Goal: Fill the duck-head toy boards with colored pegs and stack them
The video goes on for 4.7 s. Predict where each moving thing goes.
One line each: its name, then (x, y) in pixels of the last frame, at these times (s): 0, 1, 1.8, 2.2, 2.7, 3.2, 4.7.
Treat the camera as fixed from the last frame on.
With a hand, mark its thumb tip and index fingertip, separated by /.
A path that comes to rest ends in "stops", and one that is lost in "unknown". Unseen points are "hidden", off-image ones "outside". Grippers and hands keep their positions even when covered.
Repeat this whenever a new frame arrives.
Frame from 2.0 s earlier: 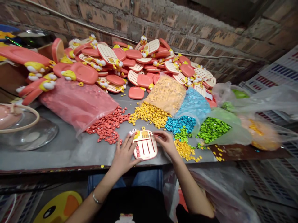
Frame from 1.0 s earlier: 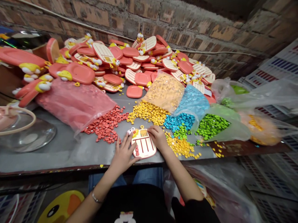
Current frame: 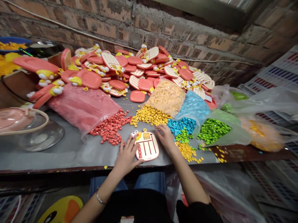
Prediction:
small yellow peg: hidden hidden (145, 147) (146, 154) stops
left hand: (142, 158)/(140, 144) (143, 159)/(141, 144) (142, 159)/(145, 144) (143, 160)/(147, 152) (147, 160)/(146, 147) stops
right hand: (155, 131)/(152, 130) (151, 137)/(150, 140) (157, 129)/(154, 129) (158, 131)/(155, 130) (154, 140)/(152, 141) (149, 143)/(146, 139) (160, 128)/(158, 130)

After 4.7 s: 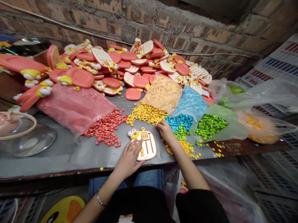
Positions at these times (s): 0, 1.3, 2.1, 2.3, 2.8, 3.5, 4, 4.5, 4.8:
small blue peg: hidden hidden hidden hidden hidden (150, 133) (149, 142) (148, 151) (148, 152)
left hand: (143, 159)/(144, 145) (143, 158)/(142, 145) (143, 158)/(142, 142) (142, 158)/(143, 143) (146, 156)/(146, 144) (145, 156)/(146, 144) (145, 156)/(146, 144) (144, 156)/(148, 144) (145, 157)/(149, 150)
right hand: (157, 126)/(155, 128) (149, 134)/(148, 135) (159, 135)/(156, 133) (174, 128)/(172, 124) (176, 127)/(172, 125) (151, 135)/(148, 136) (151, 138)/(149, 140) (160, 137)/(158, 138) (166, 129)/(164, 130)

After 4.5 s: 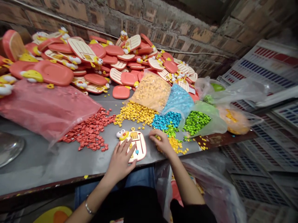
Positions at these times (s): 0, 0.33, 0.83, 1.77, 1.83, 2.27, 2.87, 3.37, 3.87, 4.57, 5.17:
duck-head toy board: (135, 146) (134, 145) (135, 145) (134, 140) (134, 140) (134, 142) (134, 146) stops
left hand: (133, 158)/(137, 145) (135, 158)/(138, 150) (135, 158)/(138, 152) (131, 160)/(135, 148) unknown
right hand: (149, 137)/(147, 137) (155, 127)/(153, 129) (140, 134)/(139, 136) unknown

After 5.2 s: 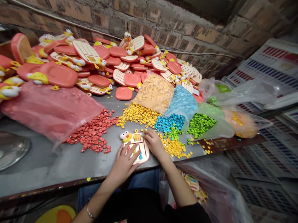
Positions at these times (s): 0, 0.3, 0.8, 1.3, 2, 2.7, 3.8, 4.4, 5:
left hand: (138, 162)/(141, 152) (137, 161)/(141, 152) (137, 161)/(138, 147) (137, 162)/(136, 146) (136, 161)/(137, 146) (137, 162)/(137, 147) (137, 162)/(136, 145) (136, 163)/(129, 143) (137, 163)/(133, 145)
right hand: (143, 138)/(141, 138) (142, 138)/(140, 139) (140, 145)/(136, 141) (178, 140)/(176, 137) (174, 141)/(172, 135) (176, 137)/(173, 135) (141, 145)/(138, 145) (192, 127)/(195, 123) (194, 126)/(193, 124)

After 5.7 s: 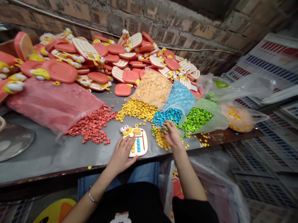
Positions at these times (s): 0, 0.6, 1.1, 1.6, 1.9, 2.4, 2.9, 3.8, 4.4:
handful of green pegs: (165, 129) (146, 127) (146, 128) (150, 131) (146, 129) (143, 129) (143, 135) stops
right hand: (167, 123)/(166, 123) (142, 128)/(141, 127) (143, 128)/(141, 127) (144, 131)/(142, 131) (144, 128)/(141, 129) (145, 125)/(143, 126) (142, 130)/(139, 131) (148, 127)/(145, 127) (144, 126)/(141, 124)

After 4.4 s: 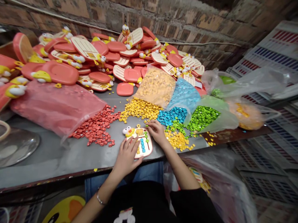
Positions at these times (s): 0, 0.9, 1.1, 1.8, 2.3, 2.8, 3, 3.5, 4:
handful of green pegs: (147, 136) (148, 143) stops
right hand: (148, 127)/(145, 125) (169, 131)/(164, 129) (175, 134)/(173, 134) (155, 139)/(153, 140) (155, 136)/(152, 138) (145, 130)/(145, 133) (144, 131)/(145, 130) (145, 130)/(145, 128) (146, 123)/(144, 121)

